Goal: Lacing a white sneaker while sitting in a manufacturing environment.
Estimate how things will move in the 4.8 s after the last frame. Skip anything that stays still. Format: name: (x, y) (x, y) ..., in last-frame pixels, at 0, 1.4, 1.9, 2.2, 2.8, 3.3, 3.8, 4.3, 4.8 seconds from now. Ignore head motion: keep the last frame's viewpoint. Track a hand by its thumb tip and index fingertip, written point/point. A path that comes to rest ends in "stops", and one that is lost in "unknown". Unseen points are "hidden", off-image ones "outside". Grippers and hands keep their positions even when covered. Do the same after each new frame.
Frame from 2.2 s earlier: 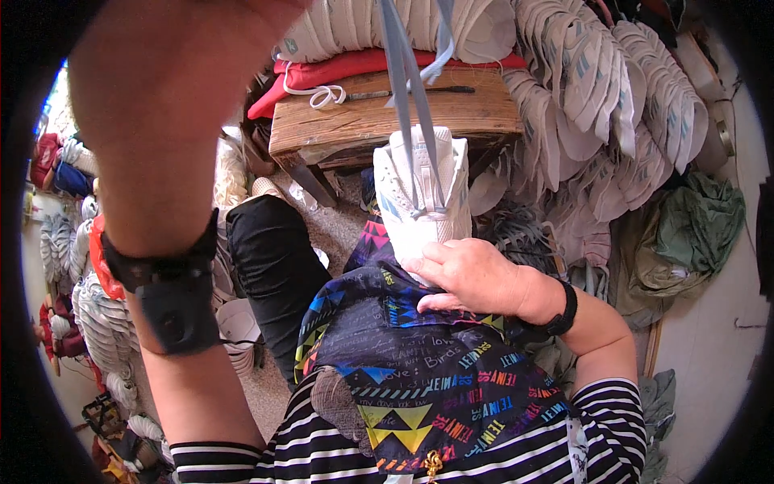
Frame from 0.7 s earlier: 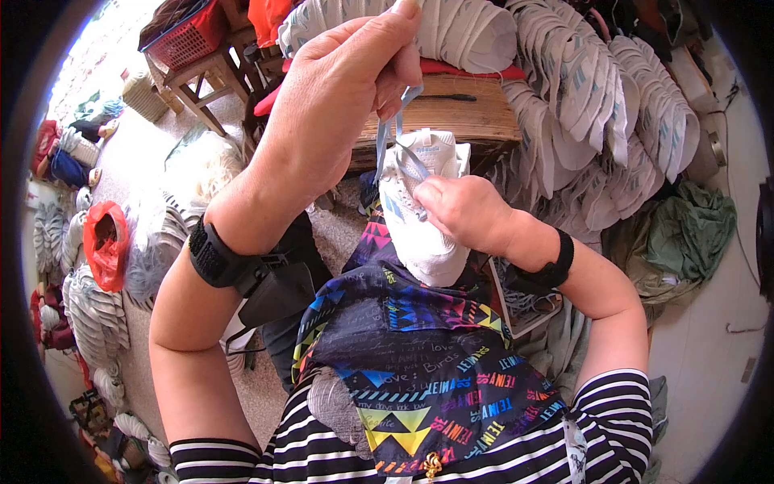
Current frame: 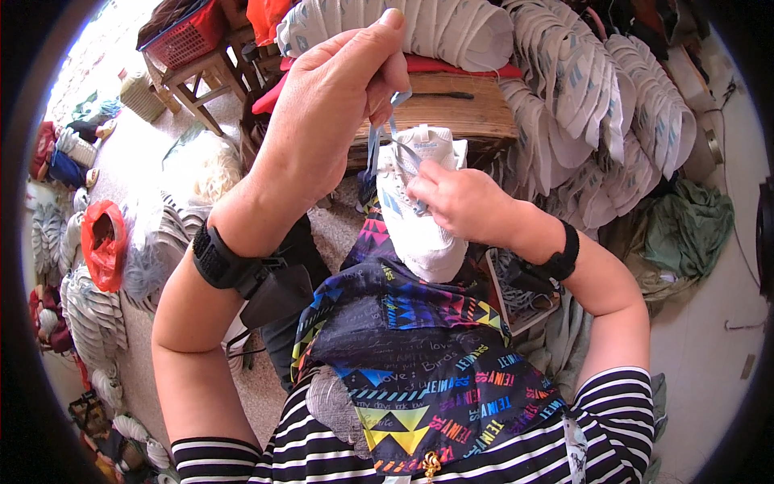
light blue shoelace: (402, 155) (411, 82) (431, 118) (432, 118) (404, 151) (340, 154) (425, 199) stops
left hand: (388, 17)/(382, 88) outside outside outside outside/(245, 34) (171, 90)/(171, 99) (151, 143)/(163, 130) (101, 228)/(102, 226) (293, 166)/(307, 165)
right hand: (434, 207)/(421, 195) (433, 272)/(424, 249) (435, 208)/(444, 200) (442, 216)/(451, 210) (446, 222)/(456, 210) (396, 219)/(394, 187) (530, 117)/(513, 109) (673, 177)/(667, 170) (568, 177)/(563, 164)

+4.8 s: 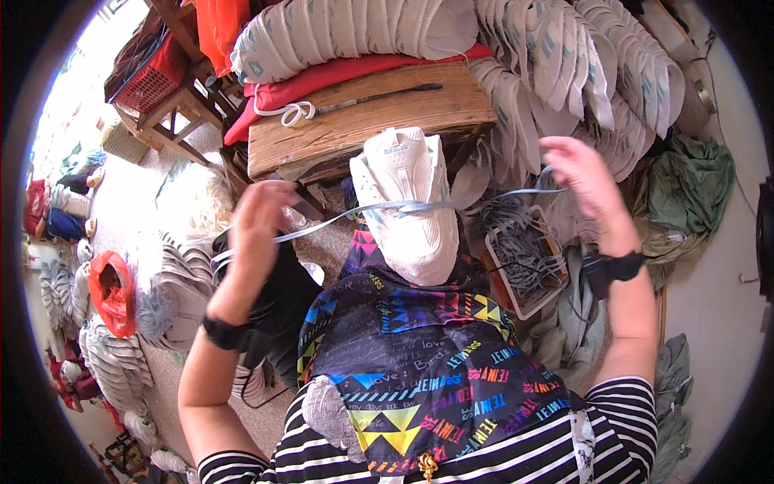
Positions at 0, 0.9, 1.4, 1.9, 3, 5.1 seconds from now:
left hand: (270, 193)/(285, 189) (387, 212)/(390, 232) (372, 222)/(380, 199) (388, 209)/(379, 203) (392, 172)/(399, 167) (363, 101)/(379, 147)
right hand: (554, 154)/(547, 140) (449, 202)/(448, 203) (444, 201)/(442, 203) (439, 206)/(440, 210) (443, 200)/(437, 184) (443, 204)/(433, 191)

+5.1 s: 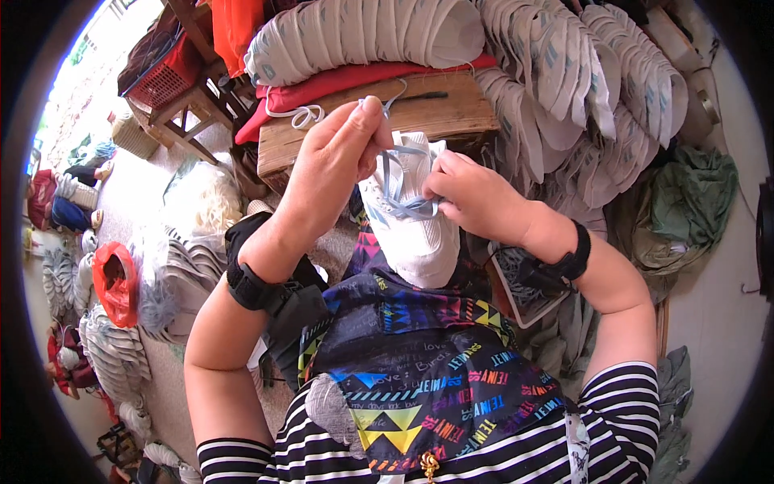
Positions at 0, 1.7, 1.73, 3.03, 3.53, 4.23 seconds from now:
light blue shoelace: (405, 200) (408, 196) (407, 195) (414, 186) (411, 194) (412, 201)
left hand: (371, 98)/(385, 142) (402, 1)/(464, 63) outside/(488, 62) (115, 219)/(116, 218) (295, 161)/(307, 159) (371, 201)/(382, 216)
right hand: (446, 202)/(436, 189) (435, 215)/(430, 197) (433, 214)/(426, 195) (699, 147)/(695, 135) (500, 159)/(492, 163) (444, 185)/(454, 189)

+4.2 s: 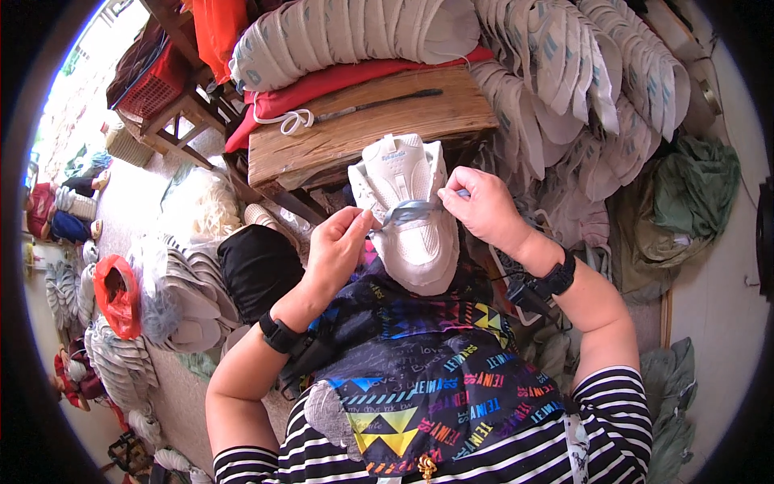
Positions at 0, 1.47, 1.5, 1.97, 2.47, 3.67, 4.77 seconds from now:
light blue shoelace: (410, 211) (403, 215) (404, 216) (392, 217) (484, 134) (395, 191) (406, 200)
left hand: (367, 212)/(379, 227) (385, 187)/(386, 202) (384, 182)/(389, 200) (381, 130)/(389, 139) (441, 172)/(423, 225) (215, 96)/(243, 85) (323, 200)/(331, 208)
right hand: (443, 194)/(454, 197) (419, 189)/(428, 186) (419, 188)/(428, 187) (401, 172)/(399, 193) outside (426, 124)/(413, 140) (635, 36)/(621, 31)

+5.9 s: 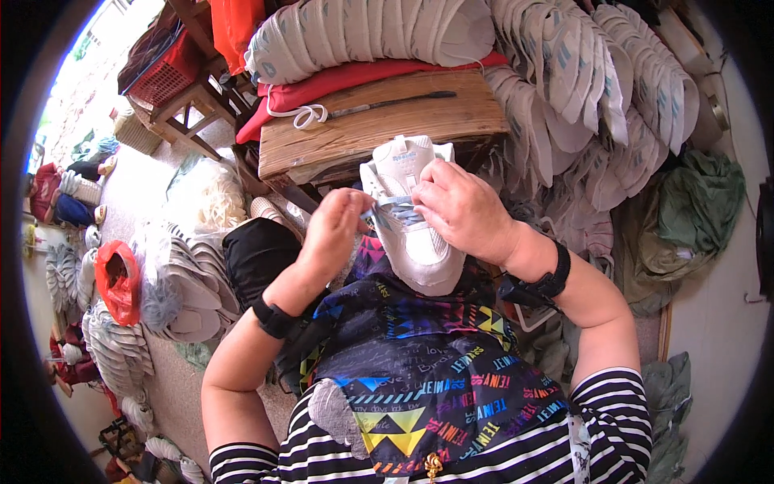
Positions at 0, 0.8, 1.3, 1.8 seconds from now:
light blue shoelace: (399, 209) (418, 210) stops
left hand: (356, 194)/(368, 202) (381, 207)/(381, 223) (378, 205)/(375, 180) (387, 210)/(380, 203)
right hand: (427, 210)/(424, 196) (470, 244)/(475, 240) (572, 200)/(564, 192) (623, 184)/(622, 172)

